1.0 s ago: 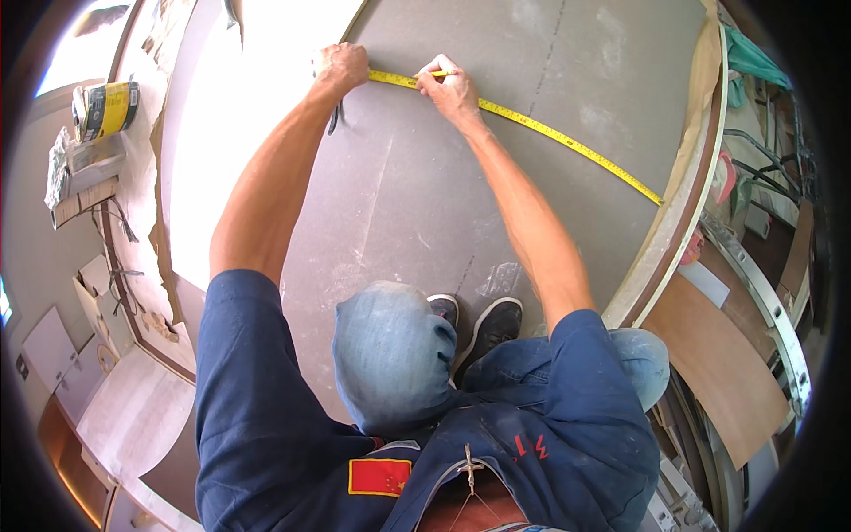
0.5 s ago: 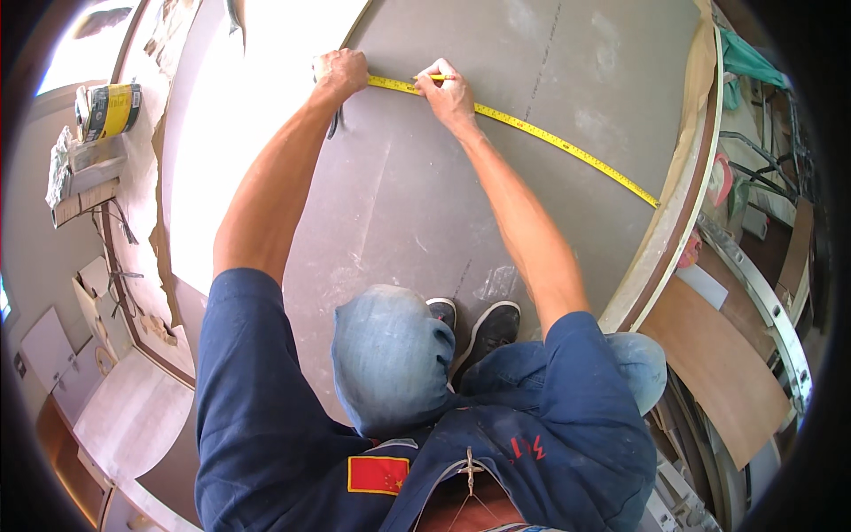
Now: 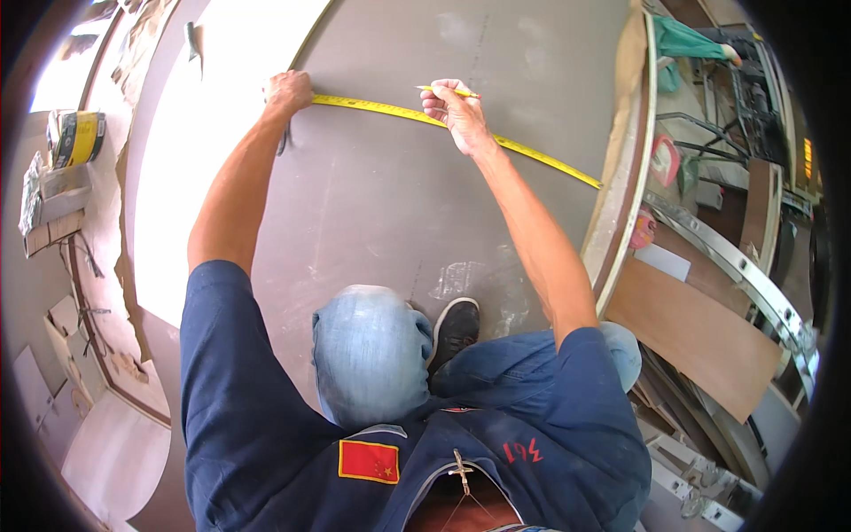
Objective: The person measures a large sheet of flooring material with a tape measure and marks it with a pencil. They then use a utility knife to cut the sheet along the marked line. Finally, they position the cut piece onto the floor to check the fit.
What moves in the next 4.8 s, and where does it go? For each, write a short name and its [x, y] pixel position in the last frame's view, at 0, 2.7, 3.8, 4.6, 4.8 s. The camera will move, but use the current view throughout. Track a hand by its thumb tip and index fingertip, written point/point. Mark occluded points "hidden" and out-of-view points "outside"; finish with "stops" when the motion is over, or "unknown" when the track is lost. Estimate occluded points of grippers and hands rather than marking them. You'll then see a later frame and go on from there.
yellow tape measure: [306, 97] [232, 373] [229, 399] stops
long light plywood board: [213, 113] [213, 113] [201, 165] [225, 146] [232, 140]
left hand: [302, 94]/[300, 93] [236, 351]/[229, 354] [186, 308]/[195, 316] [191, 277]/[176, 280] [192, 229]/[178, 233]
right hand: [436, 85]/[435, 88] [748, 192]/[720, 121] [294, 228]/[294, 213] [296, 161]/[306, 142] [289, 125]/[297, 107]

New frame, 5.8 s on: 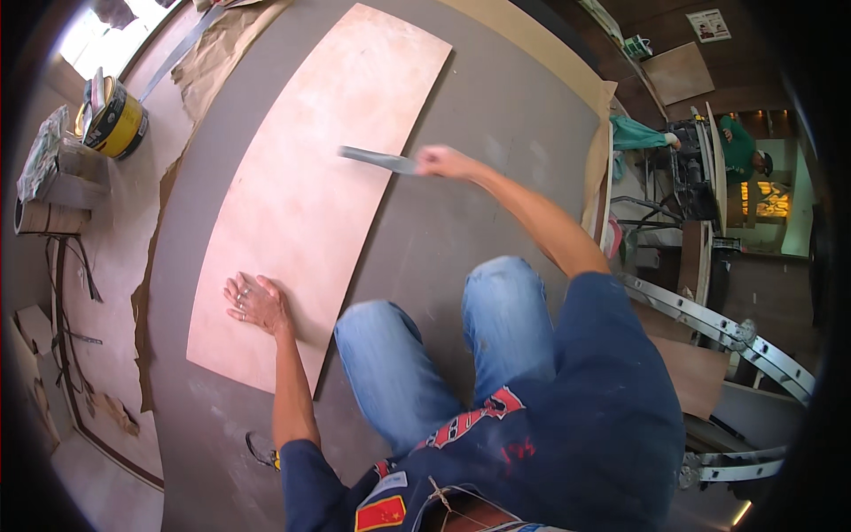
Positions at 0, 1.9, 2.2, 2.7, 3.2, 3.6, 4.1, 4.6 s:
long light plywood board: [306, 193] [330, 151] [326, 147] [350, 137] [468, 169] [436, 249] [429, 229] [387, 164]
silver utility knife: [379, 161] [549, 229] stops
left hand: [257, 278]/[236, 275] [234, 197]/[209, 195] [220, 196]/[205, 202] [230, 193]/[214, 194] [463, 256]/[438, 233] [345, 351]/[325, 351] [350, 443]/[353, 439] [326, 427]/[328, 428]
right hand: [416, 173]/[420, 170] [417, 252]/[402, 242] [354, 224]/[358, 236] [374, 210]/[377, 229] [513, 148]/[466, 148] [506, 182]/[492, 183] [499, 200]/[495, 206] [461, 142]/[441, 138]

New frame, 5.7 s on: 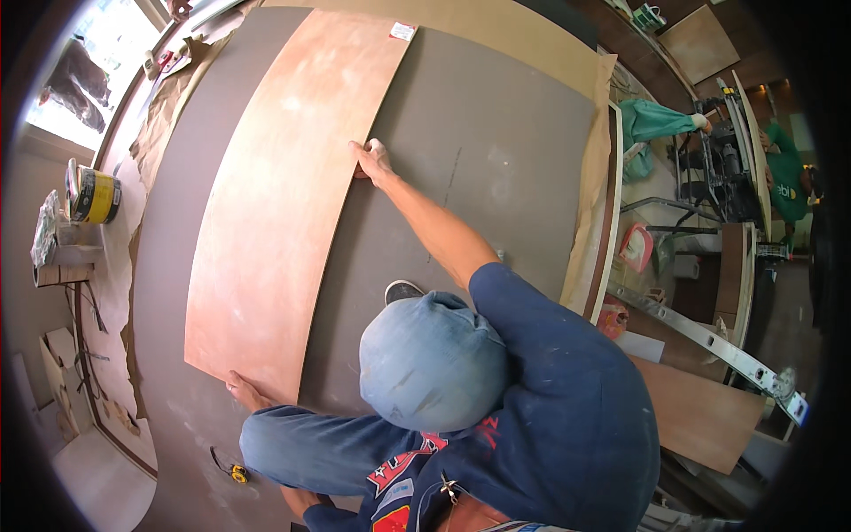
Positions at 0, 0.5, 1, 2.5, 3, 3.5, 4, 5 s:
yellow tape measure: [238, 472] [238, 472] [238, 472] [238, 472] [238, 472] [238, 472] [242, 471] [137, 314]
long light plywood board: [286, 193] [275, 209] [283, 211] [293, 158] [289, 181] [283, 223] [280, 206] [280, 206]
left hand: [277, 459]/[287, 464] [264, 440]/[275, 446] [229, 389]/[237, 399] [225, 198]/[211, 200] [223, 212]/[213, 205] [236, 411]/[226, 411] [244, 460]/[234, 469] [207, 326]/[199, 321]
right hand: [349, 143]/[362, 152] [367, 144]/[373, 151] [367, 169]/[377, 164] [358, 161]/[372, 144] [361, 161]/[370, 144] [382, 147]/[394, 132] [404, 167]/[406, 139] [491, 483]/[503, 480]

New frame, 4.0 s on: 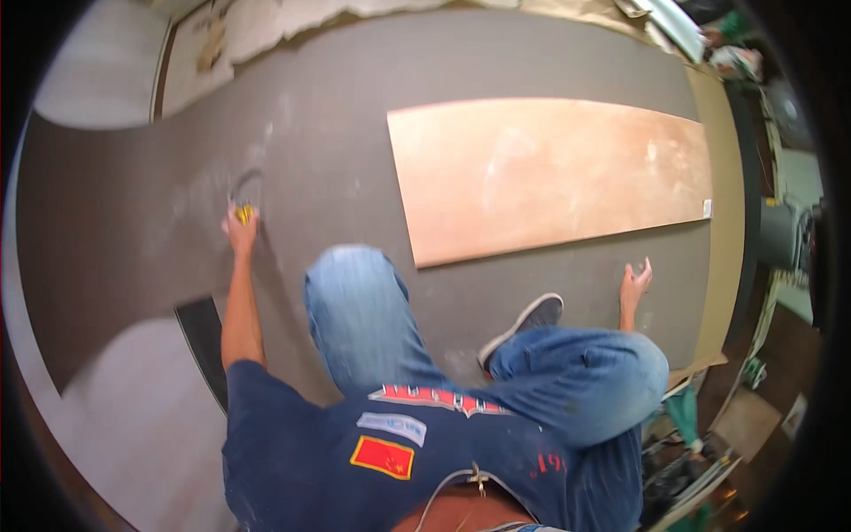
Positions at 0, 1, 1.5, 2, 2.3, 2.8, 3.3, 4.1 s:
yellow tape measure: [245, 213] [378, 19] stops
left hand: [258, 208]/[238, 199] [417, 116]/[415, 103] [422, 120]/[419, 105] [431, 113]/[428, 95] [598, 203]/[612, 185] [534, 462]/[544, 459] [352, 460]/[344, 444] [382, 456]/[380, 444]
right hand: [632, 269]/[651, 262] [365, 448]/[369, 454] [399, 497]/[403, 501] [465, 517]/[473, 521] [439, 515]/[444, 519] [500, 469]/[506, 466] [520, 431]/[526, 422] unknown

